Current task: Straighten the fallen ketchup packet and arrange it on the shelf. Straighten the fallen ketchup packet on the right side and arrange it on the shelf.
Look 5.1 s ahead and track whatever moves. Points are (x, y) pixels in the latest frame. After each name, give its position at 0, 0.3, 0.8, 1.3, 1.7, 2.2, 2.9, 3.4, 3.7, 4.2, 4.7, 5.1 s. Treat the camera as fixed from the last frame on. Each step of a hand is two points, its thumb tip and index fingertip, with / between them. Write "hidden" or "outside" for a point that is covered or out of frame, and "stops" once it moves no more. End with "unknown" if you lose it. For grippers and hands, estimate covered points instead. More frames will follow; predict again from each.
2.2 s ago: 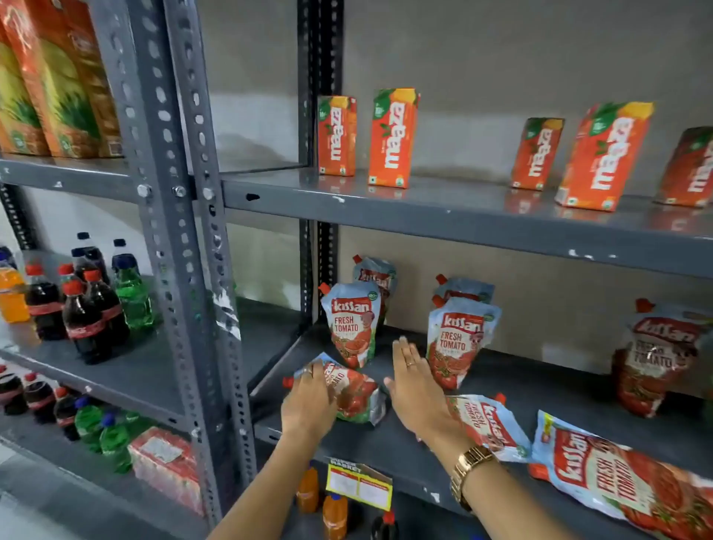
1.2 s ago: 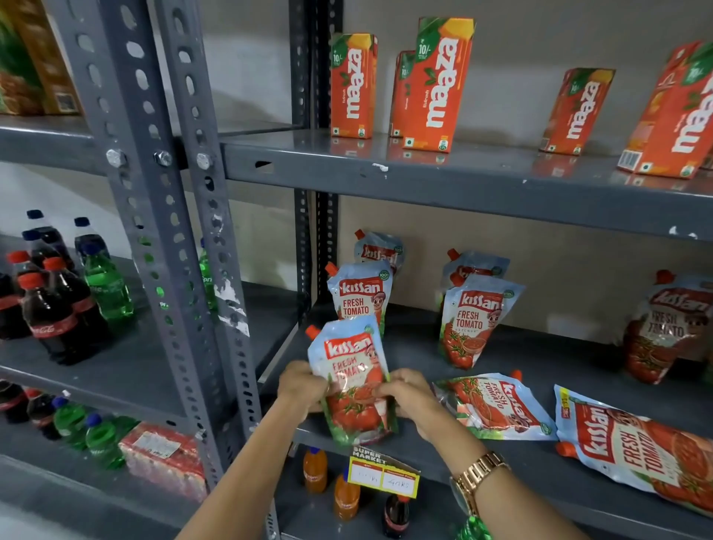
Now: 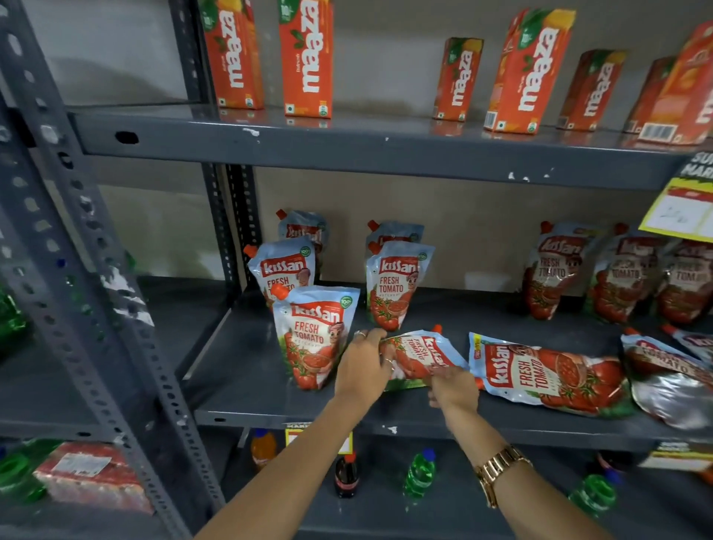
small Kissan ketchup pouch: (419, 359) (418, 359) (418, 373) (431, 340) (430, 342) (424, 344) stops
large Kissan ketchup pouch: (548, 376) (548, 376) (548, 376) (548, 376) (541, 376) (526, 376) (537, 387) (547, 339) (551, 344) (575, 342) (582, 345) (582, 345)
large Kissan ketchup pouch: (670, 381) (670, 381) (670, 381) (670, 381) (670, 381) (670, 381) (670, 381) (670, 381) (670, 381) (671, 377) (666, 379) (652, 380)
left hand: (386, 343)/(381, 326) (387, 349)/(377, 339) (419, 399)/(405, 385) (423, 383)/(409, 354) (452, 408)/(441, 405) (563, 407)/(562, 400) (544, 389)/(542, 384) (544, 349)/(529, 328) (533, 348)/(531, 340) (575, 355)/(567, 354) (674, 358)/(649, 347) (674, 382)/(652, 386)
right hand: (433, 374)/(429, 375) (426, 384)/(429, 388) (428, 388)/(431, 381) (456, 371)/(457, 346) (532, 360)/(520, 343) (580, 355)/(573, 352) (577, 382)/(566, 386) (595, 360)/(582, 340) (600, 357)/(590, 349) outside/(707, 373) outside (699, 386)/(691, 387)

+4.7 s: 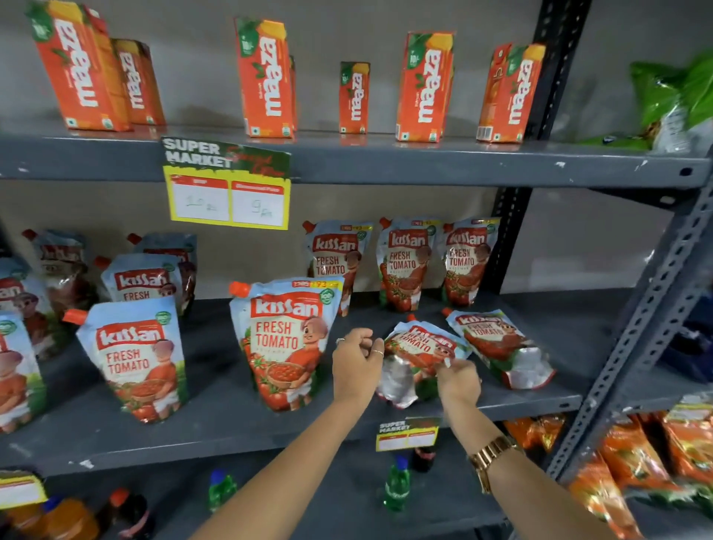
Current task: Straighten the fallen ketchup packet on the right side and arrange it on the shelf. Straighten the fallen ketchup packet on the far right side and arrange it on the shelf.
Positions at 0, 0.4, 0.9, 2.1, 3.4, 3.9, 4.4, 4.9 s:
large Kissan ketchup pouch: (418, 359) (416, 361) (410, 371) (415, 326) stops
large Kissan ketchup pouch: (499, 347) (499, 347) (499, 347) (488, 344) (510, 349) (526, 320) (511, 322) (523, 322)
left hand: (380, 339)/(370, 332) (401, 361)/(391, 368) (401, 375)/(391, 374) (461, 345)/(458, 343) (508, 352)/(499, 329) (522, 340)/(506, 325) (501, 353)/(483, 339) (443, 348)/(449, 370)
right hand: (440, 366)/(448, 368) (437, 361)/(437, 363) (432, 360)/(427, 358) (519, 317)/(513, 308) (541, 333)/(530, 331) (563, 344)/(553, 339) (542, 352)/(527, 352) (494, 356)/(490, 346)

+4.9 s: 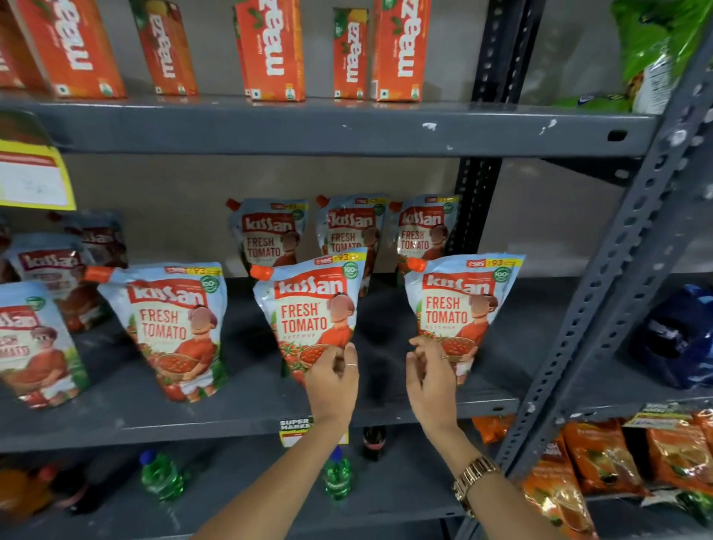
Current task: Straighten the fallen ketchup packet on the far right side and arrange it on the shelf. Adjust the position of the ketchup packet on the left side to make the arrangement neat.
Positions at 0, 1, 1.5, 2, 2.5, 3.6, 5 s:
large Kissan ketchup pouch: (172, 330) (172, 330) (172, 330) (179, 329) (203, 330) (251, 339) (251, 339)
large Kissan ketchup pouch: (313, 314) (347, 324) (362, 326) stops
left hand: (348, 344)/(351, 369) (337, 359)/(326, 351) (218, 356)/(218, 357) (167, 368)/(132, 356) (195, 373)/(183, 356) (13, 370)/outside outside
right hand: (411, 354)/(408, 342) (357, 369)/(368, 354) (300, 377)/(305, 362) (202, 377)/(234, 348) (212, 370)/(232, 358) (113, 397)/(125, 376) outside

